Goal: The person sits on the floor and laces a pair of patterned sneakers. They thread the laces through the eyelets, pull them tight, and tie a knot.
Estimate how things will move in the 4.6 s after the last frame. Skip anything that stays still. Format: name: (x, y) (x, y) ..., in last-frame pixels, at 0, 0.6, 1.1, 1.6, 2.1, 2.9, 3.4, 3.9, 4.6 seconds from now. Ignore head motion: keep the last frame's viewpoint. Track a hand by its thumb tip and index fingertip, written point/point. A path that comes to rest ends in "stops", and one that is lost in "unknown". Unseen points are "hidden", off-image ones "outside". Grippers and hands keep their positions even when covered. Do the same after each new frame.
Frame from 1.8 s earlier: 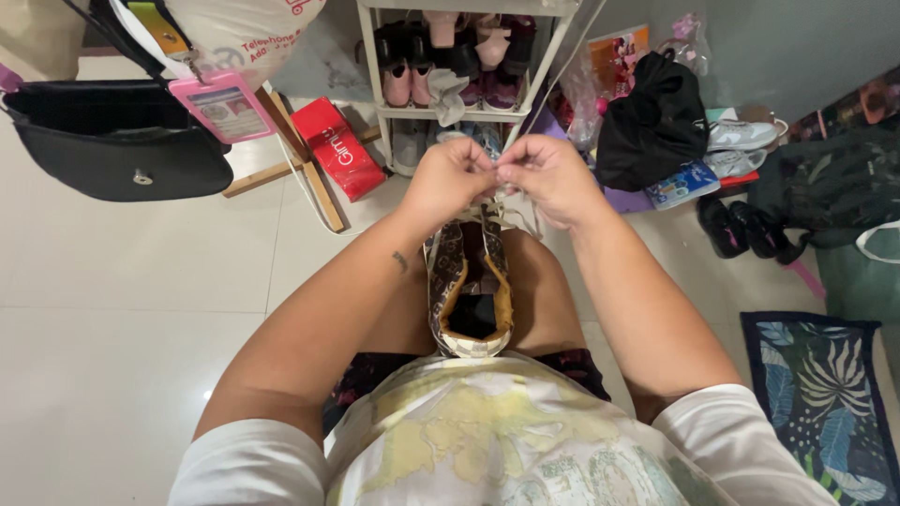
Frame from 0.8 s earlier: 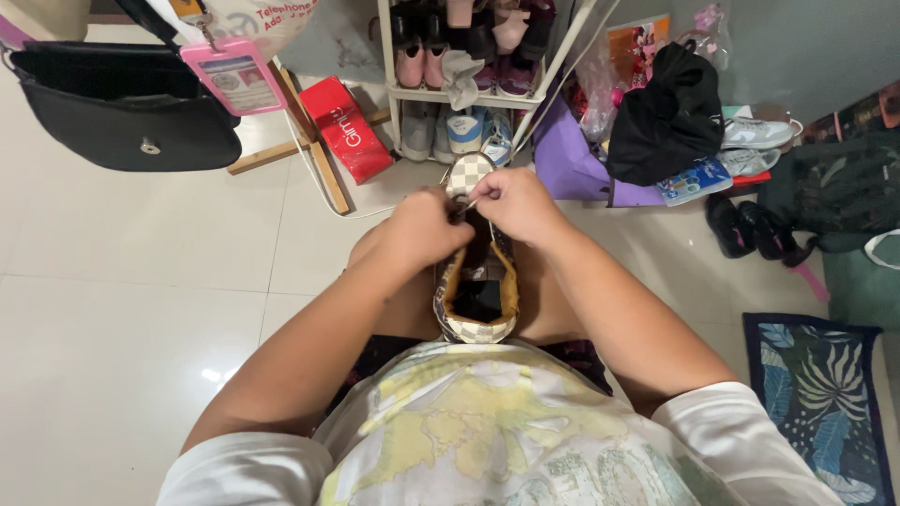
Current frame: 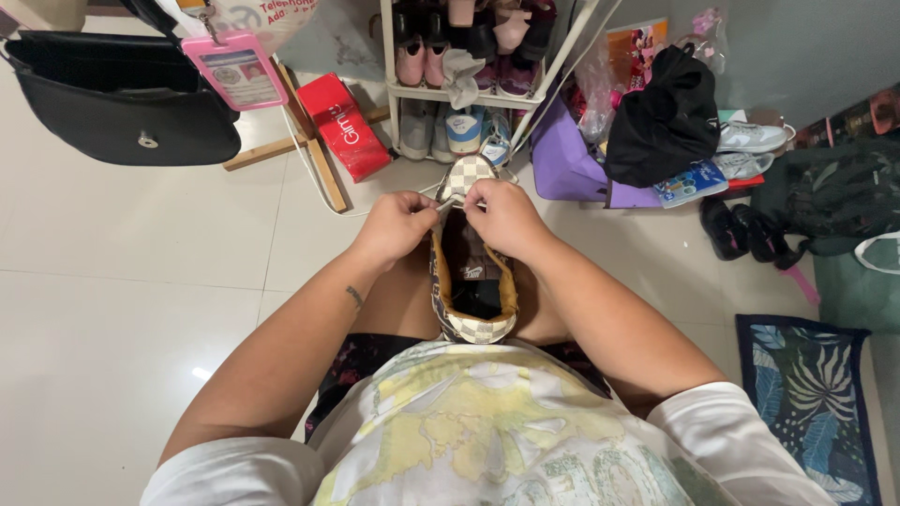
cream shoelace: (451, 202) (451, 203) (456, 199) (429, 189) (450, 188) (467, 203) (424, 200) (470, 203) (479, 204)
left hand: (434, 214)/(437, 214) (437, 216)/(438, 213) (446, 195)/(444, 195) (334, 144)/(317, 122) (412, 163)/(419, 153) (448, 214)/(449, 199) (341, 187)/(334, 171) (444, 219)/(442, 208) (463, 212)/(455, 216)
right hand: (468, 209)/(470, 205) (465, 210)/(466, 206) (468, 207)/(465, 195) (490, 212)/(469, 206) (482, 232)/(468, 229) (494, 248)/(490, 235) (496, 249)/(495, 240) (494, 246)/(494, 237) (506, 222)/(508, 201)

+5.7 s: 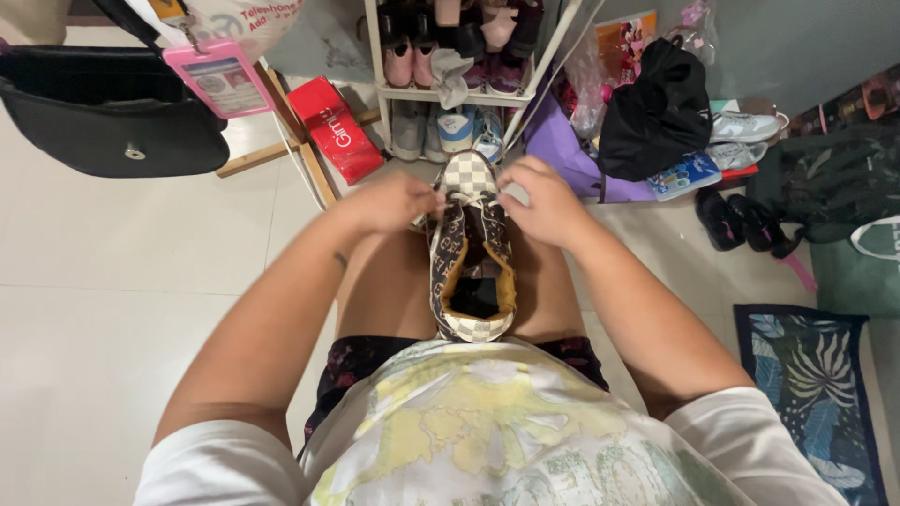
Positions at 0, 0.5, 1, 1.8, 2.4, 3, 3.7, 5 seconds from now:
cream shoelace: (470, 200) (443, 151) (424, 160) (468, 169) (475, 173) (474, 174) (495, 209) (502, 201)
left hand: (443, 199)/(433, 212) (385, 86)/(395, 100) unknown
right hand: (500, 201)/(500, 187) (468, 204)/(469, 204) (470, 210)/(470, 203) (504, 164)/(503, 157) (479, 158)/(479, 150) (480, 156)/(485, 147) (517, 232)/(507, 217) (521, 205)/(520, 205)

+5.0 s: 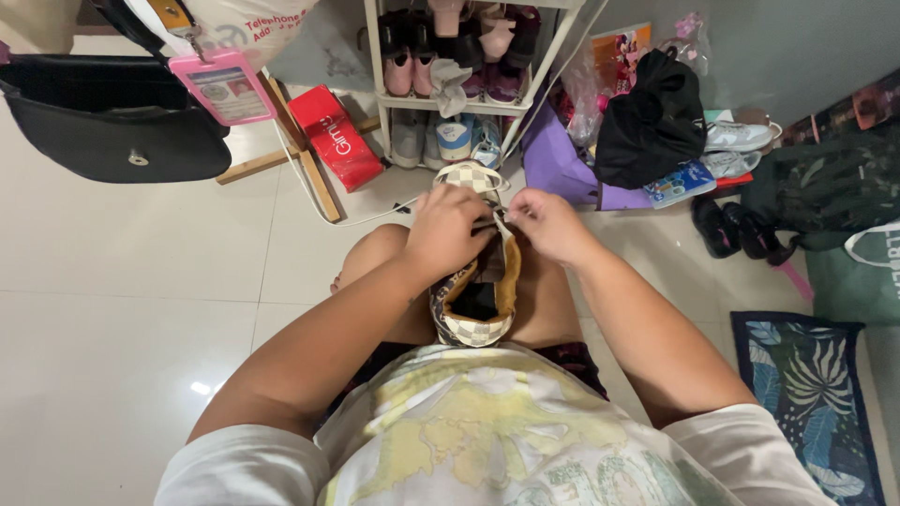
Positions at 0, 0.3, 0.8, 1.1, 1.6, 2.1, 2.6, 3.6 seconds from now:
cream shoelace: (498, 208) (522, 215) (483, 214) (485, 215) (516, 227) (480, 211) (505, 202) (550, 182)
left hand: (488, 236)/(486, 214) (472, 238)/(462, 180) (471, 238)/(454, 176) (468, 236)/(455, 180) (467, 234)/(456, 178) (468, 233)/(457, 181) (475, 226)/(471, 182) (557, 191)/(548, 184)
right hand: (517, 213)/(516, 212) (639, 220)/(641, 212) (517, 235)/(519, 220) (531, 223)/(533, 213) (576, 251)/(572, 246) (505, 216)/(505, 205) (537, 189)/(532, 180) (570, 183)/(566, 176)

